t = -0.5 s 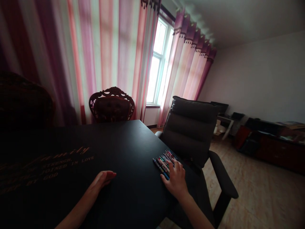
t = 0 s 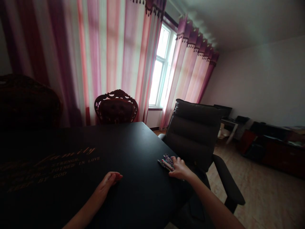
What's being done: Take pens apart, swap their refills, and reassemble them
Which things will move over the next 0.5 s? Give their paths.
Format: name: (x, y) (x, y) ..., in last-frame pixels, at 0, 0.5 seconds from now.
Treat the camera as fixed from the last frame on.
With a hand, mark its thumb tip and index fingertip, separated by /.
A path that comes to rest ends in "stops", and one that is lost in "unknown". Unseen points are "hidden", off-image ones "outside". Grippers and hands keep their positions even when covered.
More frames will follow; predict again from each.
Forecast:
bunch of colorful pens: (169, 165) (158, 161)
left hand: (114, 172)/(119, 176) (105, 170)/(108, 169)
right hand: (170, 176)/(171, 158) (165, 170)/(159, 159)

